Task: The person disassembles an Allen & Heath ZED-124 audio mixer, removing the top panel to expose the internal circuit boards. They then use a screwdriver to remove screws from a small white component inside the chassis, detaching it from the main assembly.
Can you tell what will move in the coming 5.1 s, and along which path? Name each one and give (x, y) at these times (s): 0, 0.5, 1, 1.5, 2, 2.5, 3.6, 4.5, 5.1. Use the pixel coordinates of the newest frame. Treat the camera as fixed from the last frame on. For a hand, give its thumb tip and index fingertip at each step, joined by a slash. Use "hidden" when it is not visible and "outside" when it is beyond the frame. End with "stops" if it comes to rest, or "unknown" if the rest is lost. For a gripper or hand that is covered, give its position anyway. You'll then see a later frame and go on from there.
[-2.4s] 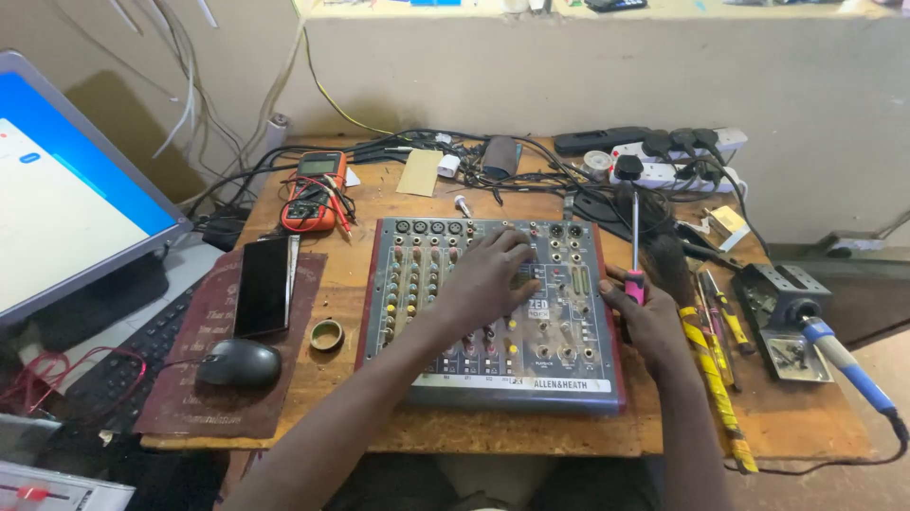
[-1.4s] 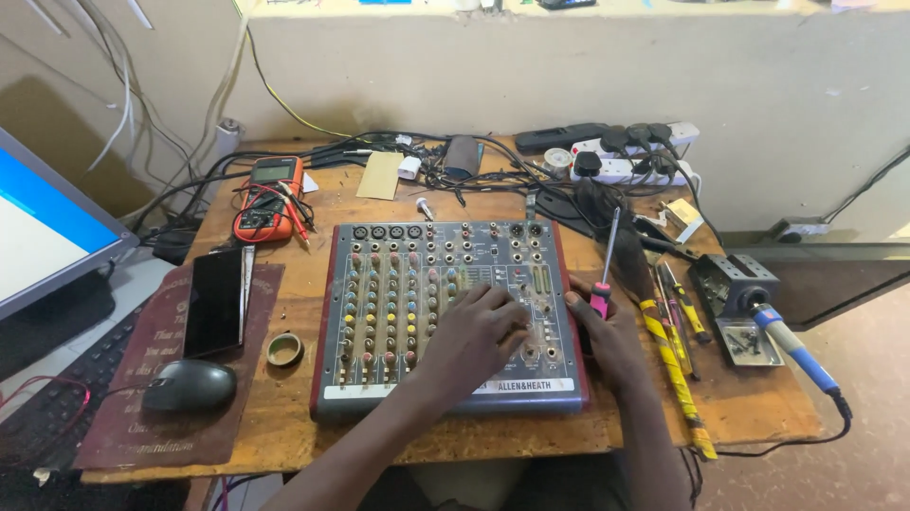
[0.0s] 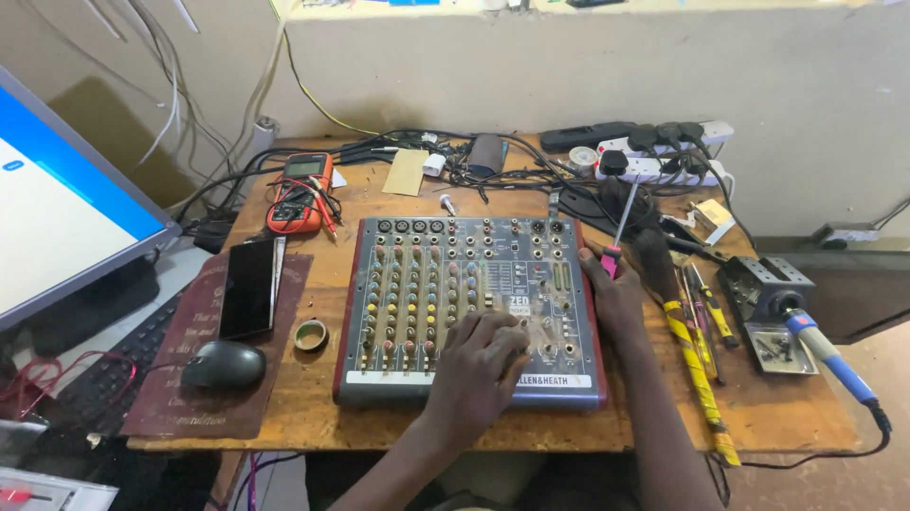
pink-handled screwdriver: (614, 248) (616, 250) (616, 250) (629, 272) (632, 299) (638, 311) (643, 329) (662, 211) (674, 322)
grey mixer top panel with knobs: (471, 308) (471, 308) (471, 308) (471, 308) (471, 308) (471, 308) (467, 301) (487, 211) (477, 276)
mixer chassis with red sides: (471, 318) (471, 318) (471, 318) (471, 318) (471, 318) (471, 318) (469, 311) (491, 231) (479, 293)
left hand: (530, 358)/(526, 342) (526, 350)/(524, 346) (531, 347)/(525, 343) (514, 250)/(490, 196) (543, 233)/(515, 241) (504, 252)/(483, 194) (419, 406)/(397, 317) (413, 246)/(384, 192) (364, 333)/(422, 278)
right hand: (582, 253)/(581, 242) (583, 258)/(580, 246) (582, 256)/(580, 247) (606, 283)/(636, 265) (627, 321)/(640, 289) (617, 325)/(620, 304) (617, 351)/(613, 316) (634, 234)/(637, 196) (643, 350)/(633, 310)

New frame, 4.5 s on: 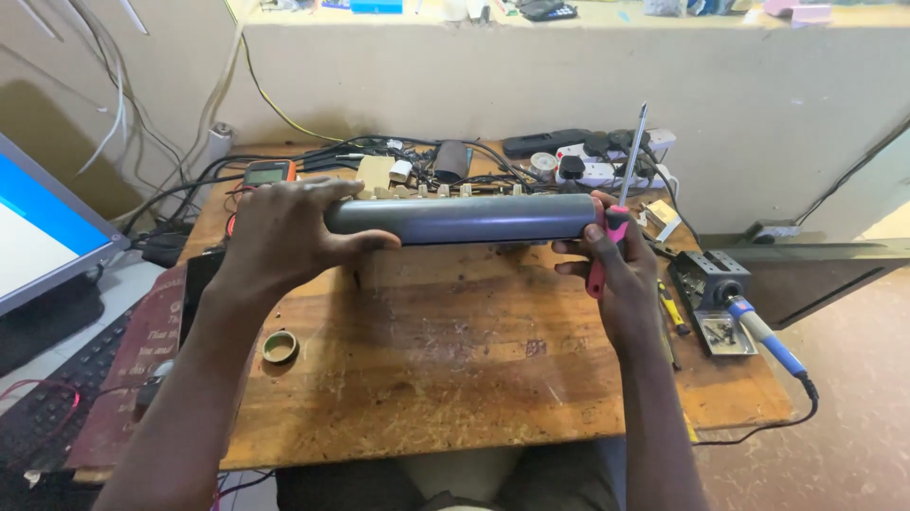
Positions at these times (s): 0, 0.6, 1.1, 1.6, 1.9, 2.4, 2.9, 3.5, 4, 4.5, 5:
pink-handled screwdriver: (619, 209) (631, 311) (611, 316) (610, 311) (593, 293) stops
grey mixer top panel with knobs: (458, 210) (449, 274) (442, 305) (445, 310) (445, 310) (445, 310) (445, 310) (447, 308) (444, 300) (453, 308) (452, 291)
mixer chassis with red sides: (462, 230) (452, 291) (443, 313) (445, 318) (445, 318) (445, 318) (445, 318) (448, 315) (448, 304) (455, 313) (456, 295)
left hand: (388, 244)/(356, 193) (339, 335)/(396, 277) (389, 414)/(398, 332) (376, 422)/(400, 345) (377, 414)/(399, 335) (389, 208)/(380, 233) (373, 196)/(369, 231) (382, 198)/(372, 221) (318, 174)/(342, 222) (317, 185)/(323, 206) (305, 174)/(323, 198)
right hand: (595, 227)/(597, 194) (607, 336)/(597, 301) (602, 344)/(621, 307) (599, 318)/(608, 287) (503, 214)/(522, 194) (492, 205)/(501, 230) (500, 189)/(510, 213) (419, 202)/(442, 236) (419, 190)/(441, 222) (394, 221)/(408, 214) (401, 211)/(403, 189)

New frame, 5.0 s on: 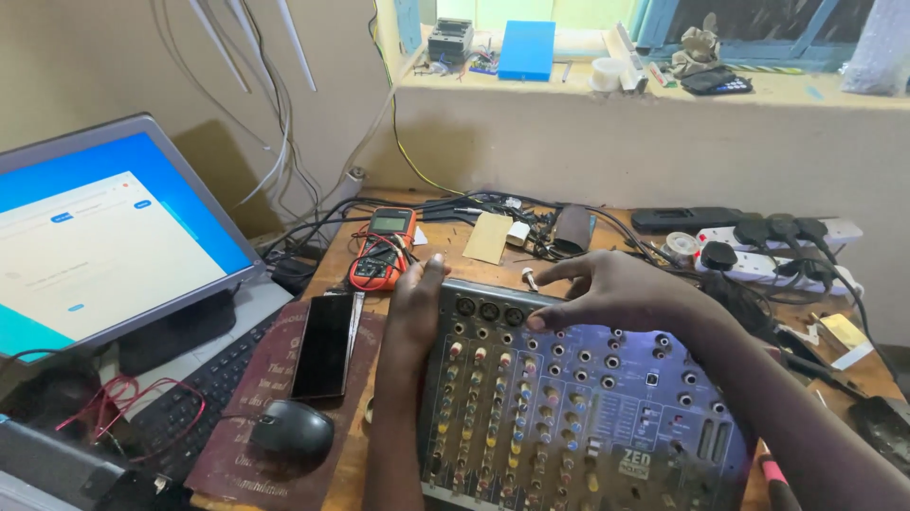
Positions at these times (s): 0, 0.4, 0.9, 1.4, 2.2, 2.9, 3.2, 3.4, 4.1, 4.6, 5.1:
grey mixer top panel with knobs: (580, 419) (602, 404) (619, 417) (610, 429) (623, 473) (594, 421) (583, 399) (574, 410) (560, 415) (558, 420) (559, 405)
mixer chassis with red sides: (583, 423) (605, 382) (623, 382) (610, 394) (629, 365) (602, 389) (583, 393) (574, 408) (556, 418) (558, 423) (561, 429)
left hand: (438, 257)/(448, 277) (418, 269)/(453, 273) (408, 290)/(438, 281) (401, 304)/(433, 289) (407, 292)/(437, 277) (442, 255)/(446, 286) (460, 251)/(466, 280) (457, 262)/(465, 287) (438, 285)/(450, 301) (427, 425)/(429, 397) (426, 436)/(427, 408)
right hand: (538, 322)/(535, 285) (538, 362)/(548, 253) (521, 417)/(560, 311) (511, 415)/(559, 339) (506, 461)/(553, 401) (508, 375)/(538, 308) (511, 318)/(532, 286) (511, 314)/(529, 295) (507, 316)/(523, 319) (537, 314)/(554, 285) (663, 474)/(712, 459)

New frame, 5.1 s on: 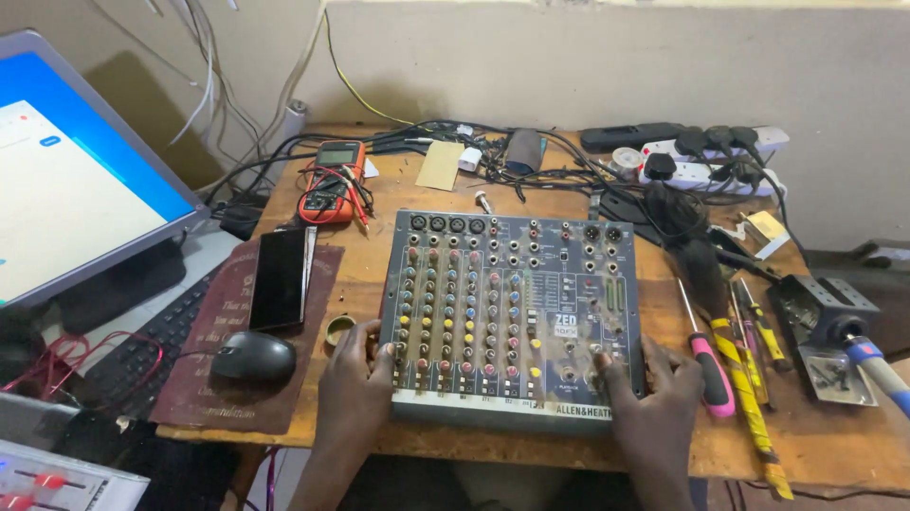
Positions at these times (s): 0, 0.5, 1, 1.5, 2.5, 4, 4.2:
grey mixer top panel with knobs: (512, 312) (515, 330) (523, 325) (534, 242) (526, 164) (518, 154) (518, 154)
left hand: (385, 350)/(386, 327) (377, 355)/(383, 334) (373, 334)/(376, 306) (327, 270)/(372, 226) (368, 88)/(385, 113) (504, 120)/(452, 98) (495, 116)/(452, 96)
right hand: (605, 357)/(649, 343) (620, 369)/(645, 350) (664, 360)/(664, 327) (689, 222)/(653, 200) (666, 113)/(649, 141) (603, 318)/(620, 302) (602, 331)/(625, 313)

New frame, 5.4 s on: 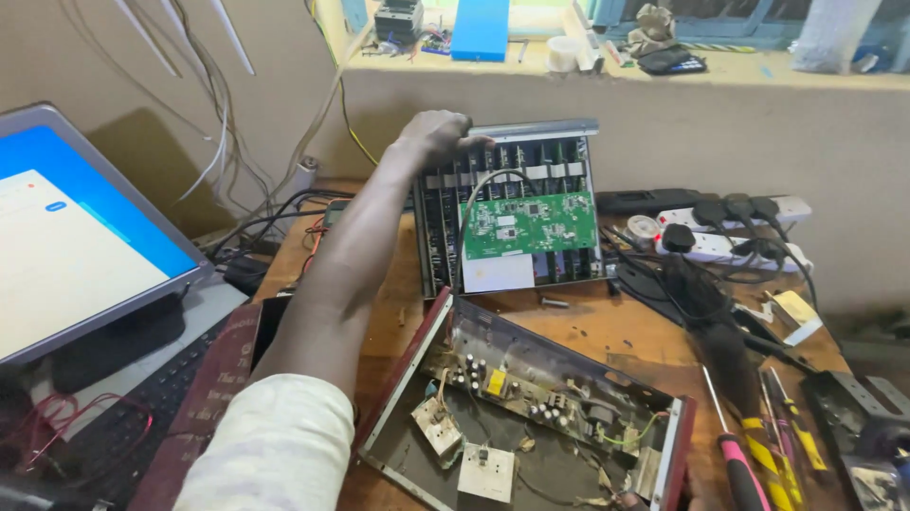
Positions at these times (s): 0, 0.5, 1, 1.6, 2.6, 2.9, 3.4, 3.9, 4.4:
grey mixer top panel with knobs: (509, 210) (504, 212) (514, 221) (510, 225) (511, 231) (511, 234) (509, 231) (512, 237) (503, 233)
mixer chassis with red sides: hidden hidden (523, 428) (511, 437) (517, 427) (517, 427) (517, 427) (517, 427) (531, 463)
power supply board with yellow transformer: hidden hidden (539, 405) (537, 386) (547, 380) stops
left hand: (490, 143)/(463, 146) (491, 148)/(466, 153) (499, 155)/(477, 163) (499, 159)/(474, 171) (465, 148)/(457, 148) (437, 215)/(422, 219) (451, 234)/(427, 214) (443, 239)/(412, 219) (405, 399)/(401, 363)

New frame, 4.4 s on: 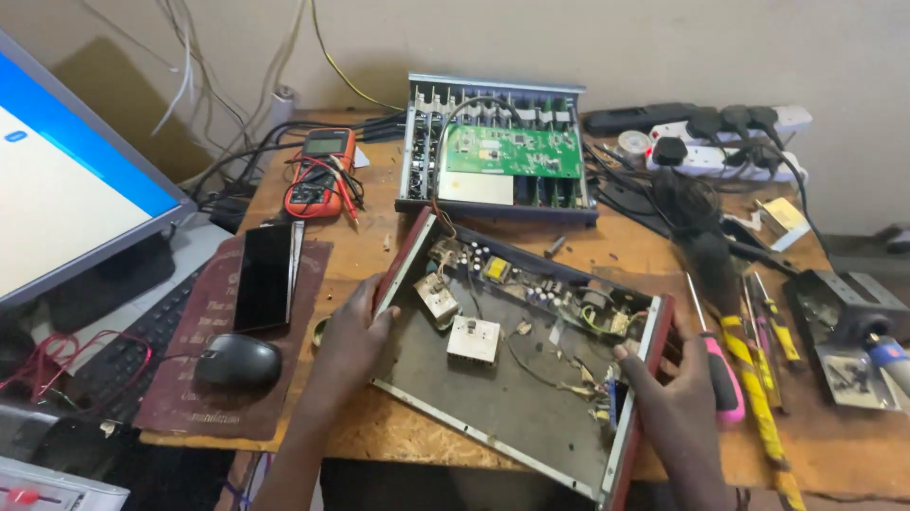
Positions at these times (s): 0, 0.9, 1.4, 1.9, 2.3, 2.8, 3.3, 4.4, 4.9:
mixer chassis with red sides: (515, 355) (504, 349) (500, 349) (495, 350) (492, 348) (501, 357) stops
power supply board with yellow transformer: (533, 287) (517, 283) (509, 283) stops
left hand: (394, 308)/(389, 277) (539, 305)/(547, 272) (529, 311)/(536, 278) (609, 281)/(614, 278) (605, 285)/(614, 287) (598, 281)/(593, 282) (561, 312)/(564, 291) (557, 294)/(564, 287) (558, 308)/(558, 304)
right hand: (626, 347)/(671, 306) (623, 331)/(663, 287) (618, 328)/(655, 289) (614, 325)/(642, 286) (615, 326)/(640, 285) (616, 334)/(648, 293) stops

